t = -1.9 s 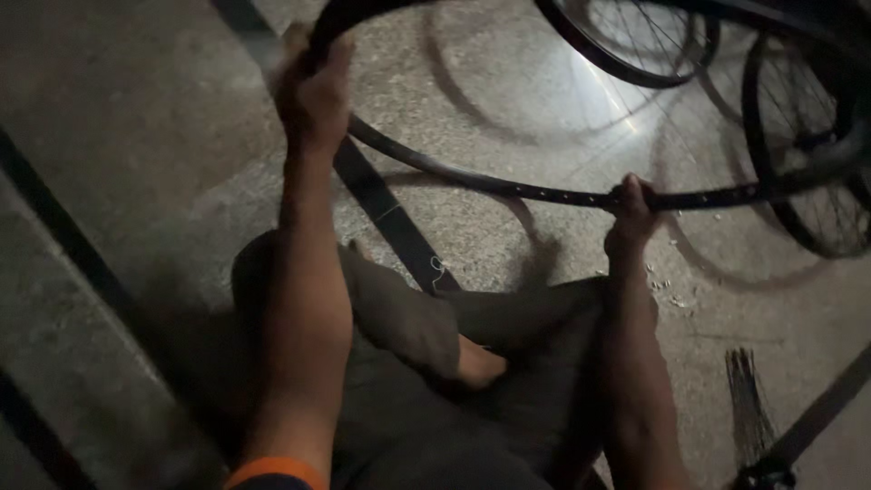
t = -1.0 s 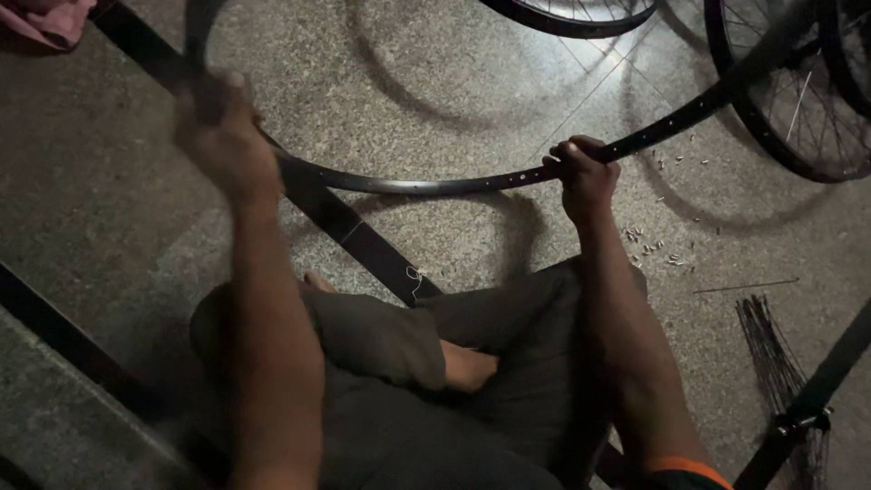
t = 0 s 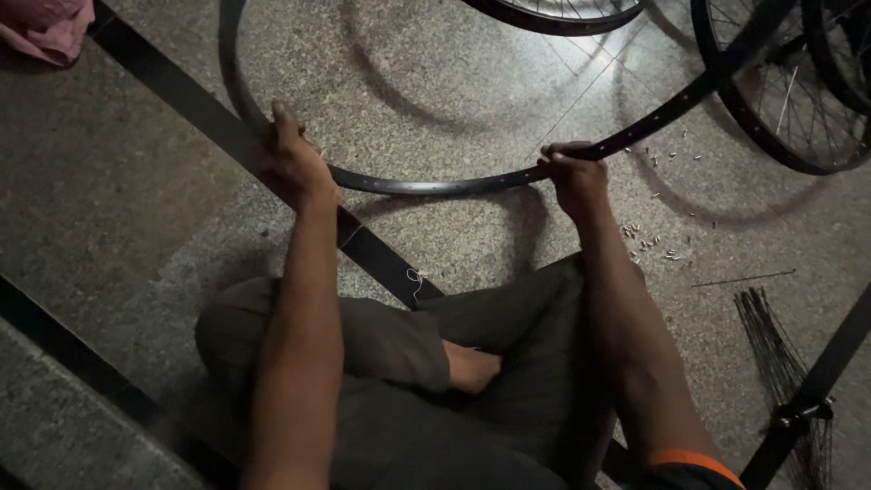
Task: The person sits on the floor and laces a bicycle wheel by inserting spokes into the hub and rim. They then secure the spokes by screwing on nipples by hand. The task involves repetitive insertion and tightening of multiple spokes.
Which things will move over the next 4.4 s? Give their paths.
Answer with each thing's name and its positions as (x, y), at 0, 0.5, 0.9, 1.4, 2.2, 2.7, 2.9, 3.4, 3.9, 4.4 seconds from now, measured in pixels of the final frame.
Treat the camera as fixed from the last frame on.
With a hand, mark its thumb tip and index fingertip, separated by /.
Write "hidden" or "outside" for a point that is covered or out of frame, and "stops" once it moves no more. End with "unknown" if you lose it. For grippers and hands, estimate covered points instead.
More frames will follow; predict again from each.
bare black bicycle rim: (504, 27) (481, 31) (499, 73) (526, 50) (520, 70) (534, 65) (557, 81) (637, 224) (610, 196) (526, 121)
left hand: (278, 106)/(290, 117) (271, 116)/(286, 130) (278, 125)/(292, 138) (292, 121)/(311, 138) (282, 94)/(304, 107) (301, 96)/(324, 115) (348, 133)/(358, 153) (487, 312)/(478, 299) (467, 289)/(459, 287) (381, 232)/(375, 230)
right hand: (556, 155)/(556, 146) (568, 158)/(575, 149) (576, 186)/(576, 176) (569, 166)/(573, 151) (580, 135)/(586, 124) (575, 127)/(582, 121) (588, 133)/(585, 136) (565, 148)/(566, 145) (568, 152)/(571, 150) (564, 163)/(569, 156)

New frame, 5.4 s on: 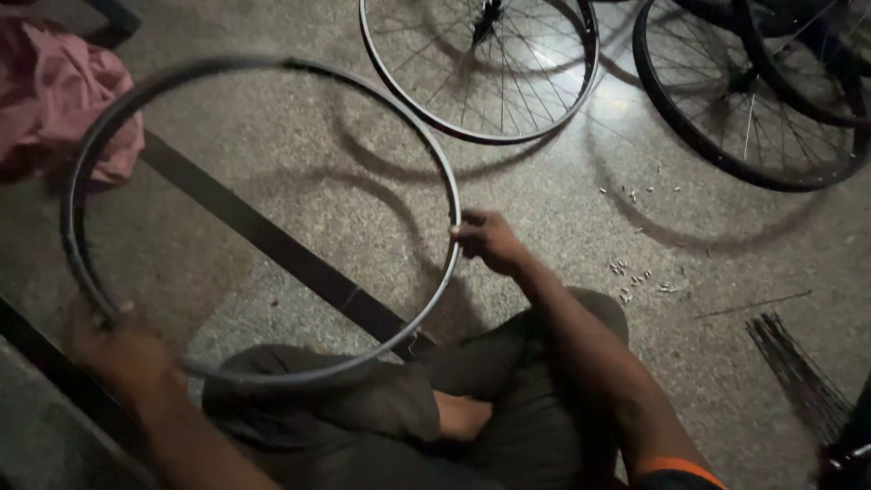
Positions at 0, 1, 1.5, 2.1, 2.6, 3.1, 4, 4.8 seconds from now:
bare black bicycle rim: (261, 220) (381, 181) (383, 183) (403, 181) (408, 201) (404, 187) stops
wheel hub with loose spokes: (840, 432) (840, 432) (840, 432) (845, 439) (816, 456) (694, 462) (412, 268) (396, 203)
left hand: (130, 311)/(96, 300) (311, 251)/(298, 252) (354, 252)/(346, 241) (438, 301)/(435, 287) (488, 321)/(478, 302) outside/(699, 426) (344, 192)/(348, 188) (354, 195)/(354, 202)
right hand: (454, 232)/(451, 226) (530, 198)/(544, 190) (762, 365)/(793, 341) (735, 348)/(728, 341) (723, 372)/(724, 354) (659, 427)/(663, 380) (491, 305)/(479, 281) (424, 218)/(424, 184)

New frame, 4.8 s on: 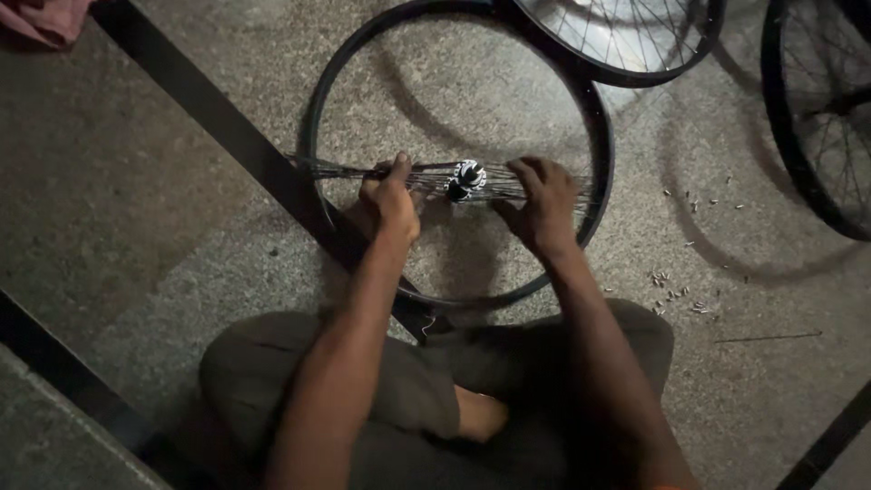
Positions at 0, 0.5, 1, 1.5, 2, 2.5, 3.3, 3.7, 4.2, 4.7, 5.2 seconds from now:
wheel hub with loose spokes: (464, 181) (463, 174) (462, 169) (475, 168) (472, 169) (465, 171) (476, 170) (475, 169) (472, 175) (471, 173) (480, 169)
left hand: (403, 156)/(399, 162) (403, 154)/(393, 160) (406, 150)/(398, 156) (410, 151)/(414, 169) (448, 188)/(445, 176) (460, 205)/(452, 203) (477, 198)/(464, 204) (482, 223)/(484, 223) (483, 236)/(477, 237) (476, 212)/(482, 206) (462, 198)/(445, 186)
right hand: (494, 206)/(508, 169) (513, 176)/(514, 176) (505, 218)/(508, 212) (486, 232)/(476, 223) (475, 237)/(467, 227) (481, 234)/(472, 232) (513, 233)/(489, 237) (484, 252)/(484, 255) (484, 258)/(489, 265) (476, 269)/(480, 267) (481, 260)/(484, 257)

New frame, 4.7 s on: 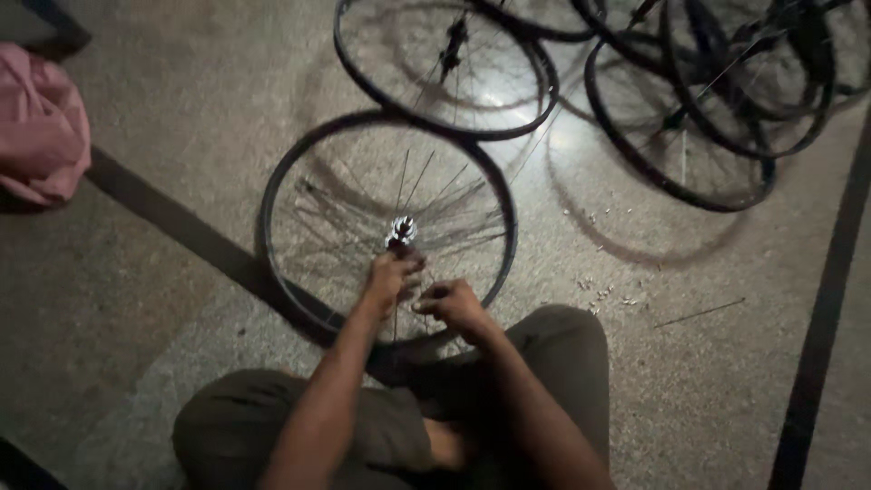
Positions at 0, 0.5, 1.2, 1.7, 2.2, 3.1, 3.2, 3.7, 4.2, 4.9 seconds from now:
bare black bicycle rim: (389, 231) (389, 231) (386, 209) (385, 201) (381, 195) stops
wheel hub with loose spokes: (400, 233) (404, 228) (394, 202) (382, 198) stops
left hand: (412, 262)/(416, 258) (393, 252)/(378, 246) (390, 327)/(393, 315) (382, 318)/(388, 300) (373, 298)/(374, 287) stops
right hand: (417, 308)/(422, 306) (419, 300)/(424, 297) (407, 269)/(408, 264) (396, 242)/(407, 240) (394, 232)/(407, 231) (404, 235)/(413, 229) (401, 233)/(409, 231) (404, 234)/(413, 231) (402, 233)/(407, 231) (402, 240)/(409, 234)

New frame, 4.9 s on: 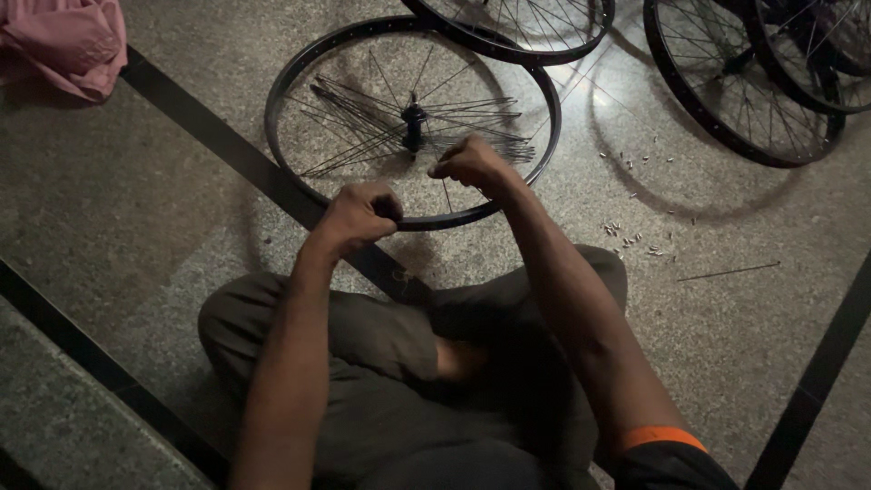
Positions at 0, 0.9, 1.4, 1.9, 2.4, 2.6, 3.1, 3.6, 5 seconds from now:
bare black bicycle rim: (412, 122) (394, 147) (382, 144) (383, 147) (381, 151) (380, 163) (391, 167) (393, 162) (386, 152)
wheel hub with loose spokes: (412, 124) (405, 144) (397, 136) (396, 131) (390, 130) (389, 134) (397, 137) (393, 138) (382, 139)
left hand: (391, 224)/(393, 213) (384, 262)/(386, 249) (431, 244)/(433, 243) (433, 228)/(440, 221) (436, 229)/(443, 224) (439, 238)/(443, 229) (443, 245)/(445, 248) (437, 243)/(432, 246) (427, 245)/(419, 243)
right hand: (429, 171)/(437, 167) (419, 218)/(427, 215) (418, 209)/(419, 210) (428, 196)/(424, 177) (437, 224)/(443, 208) (444, 241)/(442, 220) (463, 245)/(454, 236) (454, 245)/(454, 239) (456, 231)/(448, 223)

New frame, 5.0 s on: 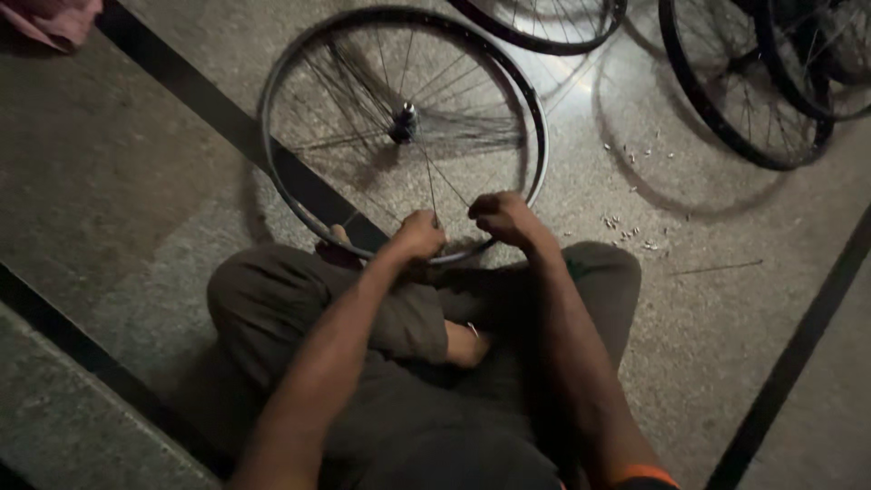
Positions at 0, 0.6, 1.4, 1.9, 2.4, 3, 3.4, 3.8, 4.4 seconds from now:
bare black bicycle rim: (403, 136) (408, 145) (410, 130) (406, 121) (387, 120) stops
wheel hub with loose spokes: (404, 122) (405, 125) (409, 120) (408, 114) (383, 113) stops
left hand: (441, 234)/(432, 231) (439, 237)/(433, 230) (436, 233)/(433, 226) (432, 229)/(429, 218) (425, 225)/(418, 218) (419, 222)/(413, 216) (424, 223)/(414, 220) stops
right hand: (481, 223)/(472, 214) (473, 232)/(468, 229) (481, 225)/(473, 223) (474, 222)/(466, 219) (462, 212)/(457, 213) (466, 214)/(458, 212) (465, 215)/(458, 209) (458, 209)/(452, 204) (459, 208)/(450, 206)

